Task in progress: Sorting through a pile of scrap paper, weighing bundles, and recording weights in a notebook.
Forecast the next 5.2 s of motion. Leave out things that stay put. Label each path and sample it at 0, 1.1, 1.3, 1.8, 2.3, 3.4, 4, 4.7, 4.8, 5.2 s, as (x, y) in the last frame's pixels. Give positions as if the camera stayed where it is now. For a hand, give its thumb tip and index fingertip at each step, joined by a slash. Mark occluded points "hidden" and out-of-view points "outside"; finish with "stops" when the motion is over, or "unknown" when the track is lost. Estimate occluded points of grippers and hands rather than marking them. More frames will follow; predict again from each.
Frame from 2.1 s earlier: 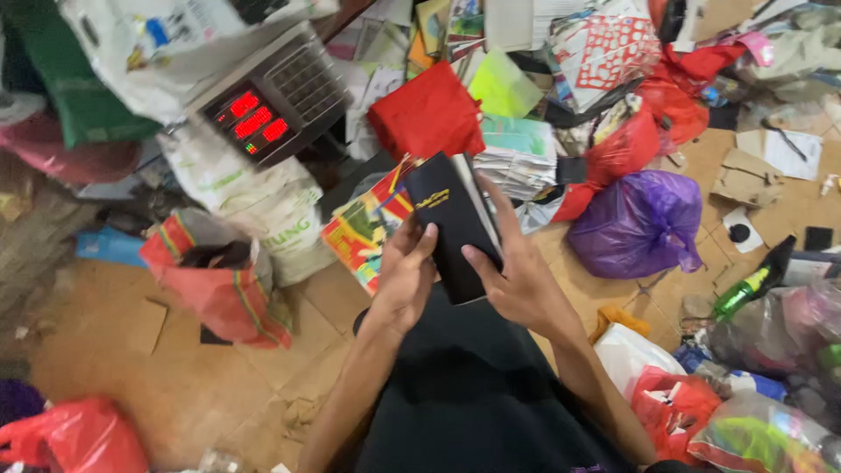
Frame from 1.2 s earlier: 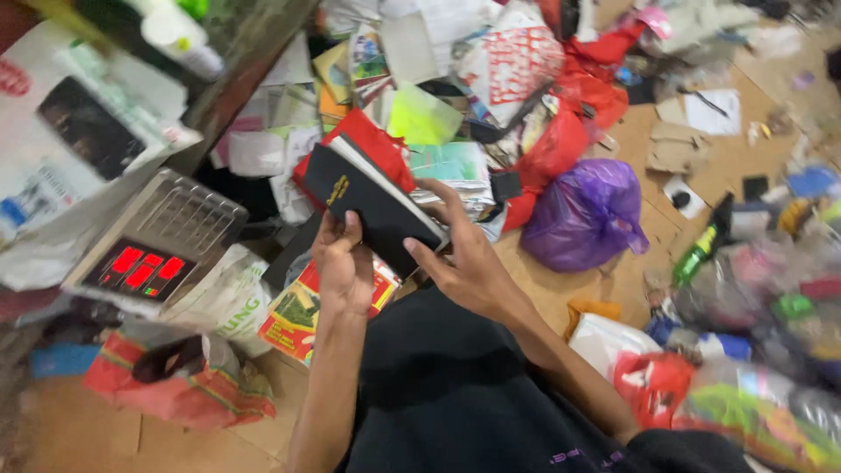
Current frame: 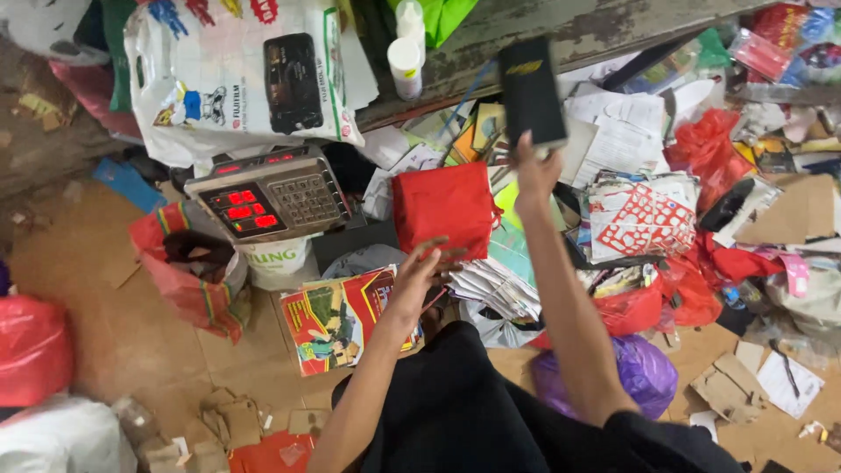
black pocket notebook: (531, 95) hidden hidden hidden hidden (507, 34) (488, 32) stops
stack of red and yellow workbooks: (350, 319) (346, 310) (353, 313) (353, 311) (335, 309) (448, 223) (529, 164) (665, 23) (658, 17) (655, 15)
left hand: (437, 251)/(448, 241) (313, 308)/(327, 301) (305, 322)/(296, 321) (319, 320)/(308, 315) (294, 310)/(290, 301) (378, 246)/(374, 237) (459, 179)/(446, 166) (483, 189)/(485, 190) (471, 202)/(475, 203) (427, 240)/(431, 244)
right hand: (526, 132)/(534, 131) (374, 324)/(376, 305) (391, 312)/(407, 284) (382, 310)/(412, 289) (396, 287)/(406, 284) (521, 48)/(550, 17) (645, 221)/(571, 195) (720, 29)/(723, 24) (725, 14)/(727, 30) (646, 42)/(632, 51)

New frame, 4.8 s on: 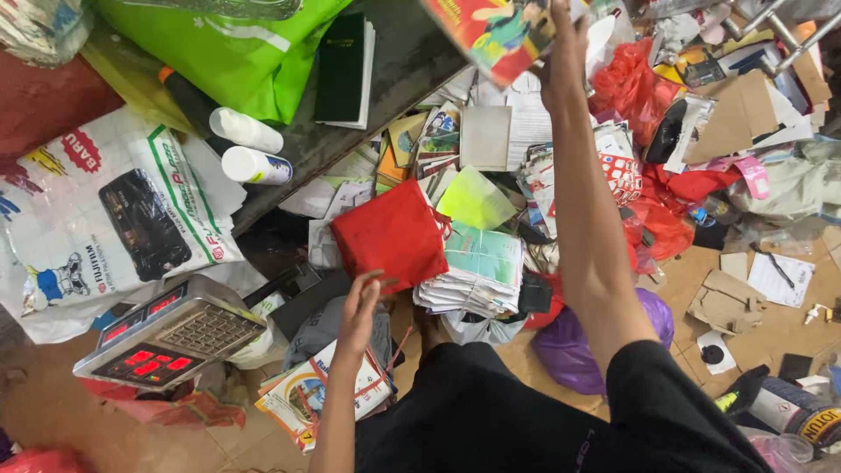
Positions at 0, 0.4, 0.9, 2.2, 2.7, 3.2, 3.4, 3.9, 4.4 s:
stack of red and yellow workbooks: (502, 20) (506, 6) outside hidden hidden hidden hidden hidden hidden
white and orange book bundle tied with red string: (322, 395) (322, 395) (322, 395) (316, 396) (322, 432) (362, 402) (407, 362) (530, 71) outside
left hand: (372, 283)/(383, 272) (352, 319)/(363, 314) (337, 346)/(338, 340) (329, 424)/(326, 421) (310, 470)/(308, 472) (319, 460)/(318, 435) (336, 421)/(327, 395) (366, 330)/(369, 311) (358, 343)/(354, 328)
right hand: (560, 8)/(575, 10) (506, 38)/(498, 48) (426, 171)/(425, 168) (329, 414)/(338, 399) (327, 444)/(339, 428) (362, 425)/(371, 430) (408, 382)/(412, 395) (567, 88)/(570, 121) (532, 6)/outside

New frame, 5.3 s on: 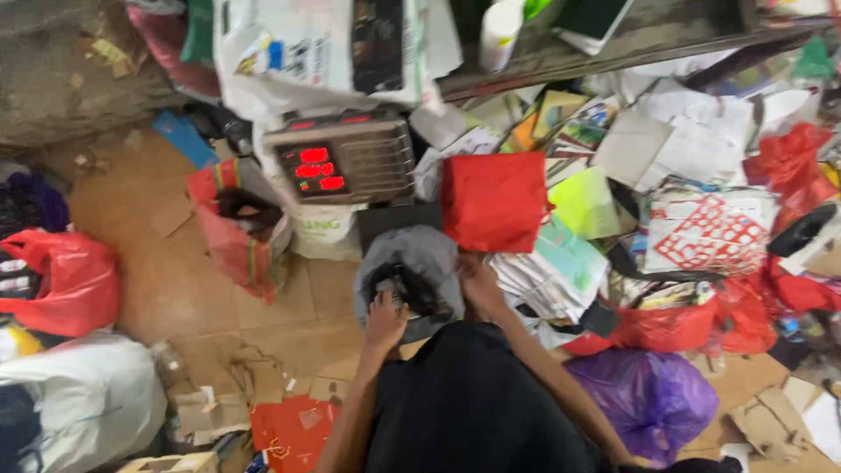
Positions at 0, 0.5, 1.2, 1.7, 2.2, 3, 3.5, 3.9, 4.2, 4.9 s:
grey tote bag of books: (409, 281) (409, 281) (403, 273) (395, 276) (387, 284) (331, 352) (271, 379) (275, 343) (313, 307) (310, 296)
left hand: (407, 306)/(391, 291) (389, 344)/(387, 327) (387, 337)/(383, 327) (375, 324)/(369, 294) (393, 341)/(391, 329) (321, 436)/(322, 421) (235, 448)/(244, 435) (253, 389)/(257, 383) (291, 345)/(291, 338) (290, 337)/(282, 319)
right hand: (466, 271)/(460, 258) (403, 342)/(404, 313) (407, 285)/(408, 268) (384, 327)/(390, 320) (395, 349)/(397, 336) (330, 434)/(332, 424) (244, 454)/(250, 446) (243, 403)/(250, 397) (291, 349)/(299, 347) (305, 334)/(308, 317)

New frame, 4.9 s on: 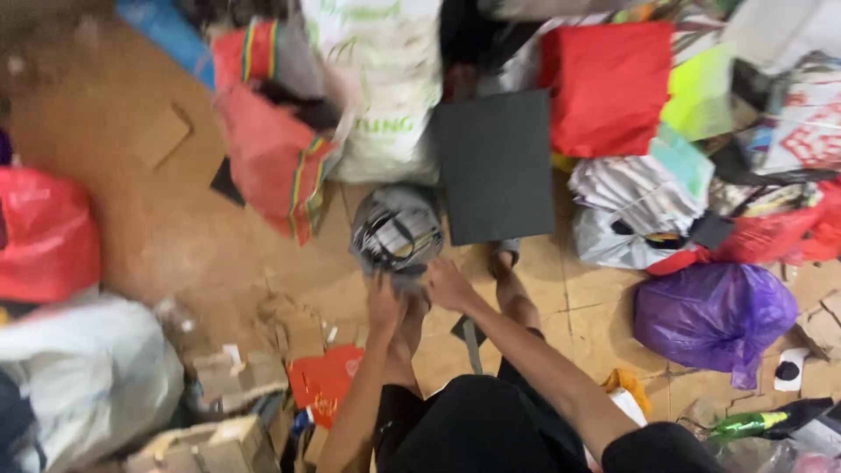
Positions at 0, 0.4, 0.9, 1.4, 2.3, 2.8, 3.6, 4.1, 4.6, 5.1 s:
tied paper bundle with teal cover: (641, 188) (641, 188) (641, 188) (641, 188) (641, 188) (658, 173) (630, 189) (633, 169) (633, 195) (684, 263)
left hand: (402, 288)/(388, 267) (435, 336)/(431, 332) (556, 279)/(550, 272) (537, 256)/(539, 259) (680, 158)/(674, 163) (666, 125)/(670, 115) (651, 160)/(650, 154) (619, 191)/(607, 197) (597, 226)/(588, 239) (618, 227)/(598, 227)
right hand: (428, 282)/(426, 261) (567, 306)/(565, 304) (689, 310)/(675, 302) (638, 337)/(625, 328) (686, 171)/(693, 165) (666, 161)/(676, 145) (636, 171)/(648, 171) (640, 159)/(630, 163) (631, 194)/(629, 204) (679, 271)/(683, 288)

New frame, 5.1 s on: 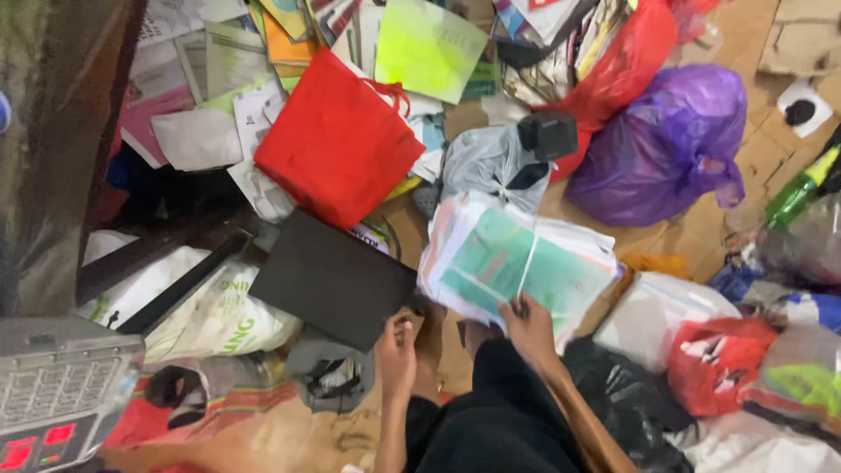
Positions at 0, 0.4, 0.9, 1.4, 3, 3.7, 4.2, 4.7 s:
tied paper bundle with teal cover: (518, 267) (457, 348) (309, 379) (298, 349) (365, 315) stops
left hand: (410, 326)/(408, 318) (413, 393)/(385, 371) (315, 428)/(287, 429) (327, 383)/(276, 391) (416, 227)/(414, 221) (449, 147)/(451, 145) (460, 166)/(464, 169) (460, 183)/(464, 188)
right hand: (503, 306)/(519, 319) (448, 416)/(470, 417) (324, 426)/(332, 418) (313, 375)/(311, 367) unknown

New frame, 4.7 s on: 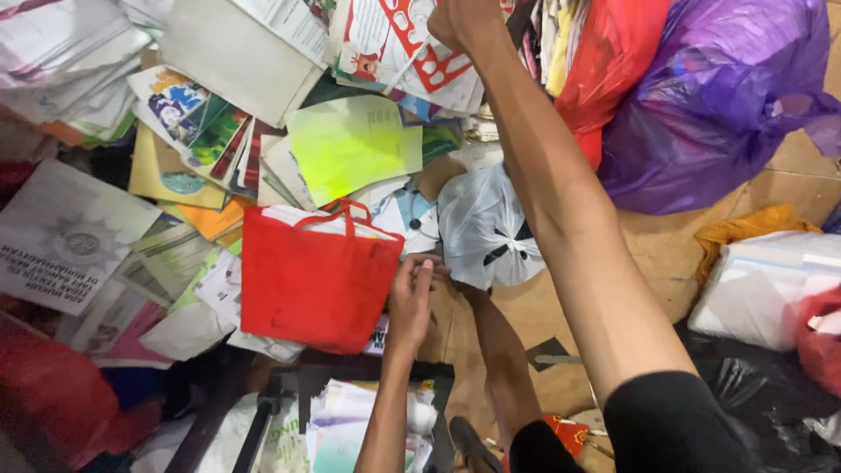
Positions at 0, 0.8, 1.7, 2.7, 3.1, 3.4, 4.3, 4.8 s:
tied paper bundle with red and white patterned cover: (414, 46) (509, 256) outside outside outside outside stops
left hand: (427, 265)/(437, 266) (432, 338)/(429, 329) outside (369, 452)/(332, 460) (388, 469)/(353, 471) outside/(376, 464) outside outside
right hand: (450, 33)/(458, 32) (512, 281)/(529, 286) outside (376, 445)/(383, 432) (388, 454)/(381, 431) outside/(394, 452) outside (298, 431)/(281, 420)

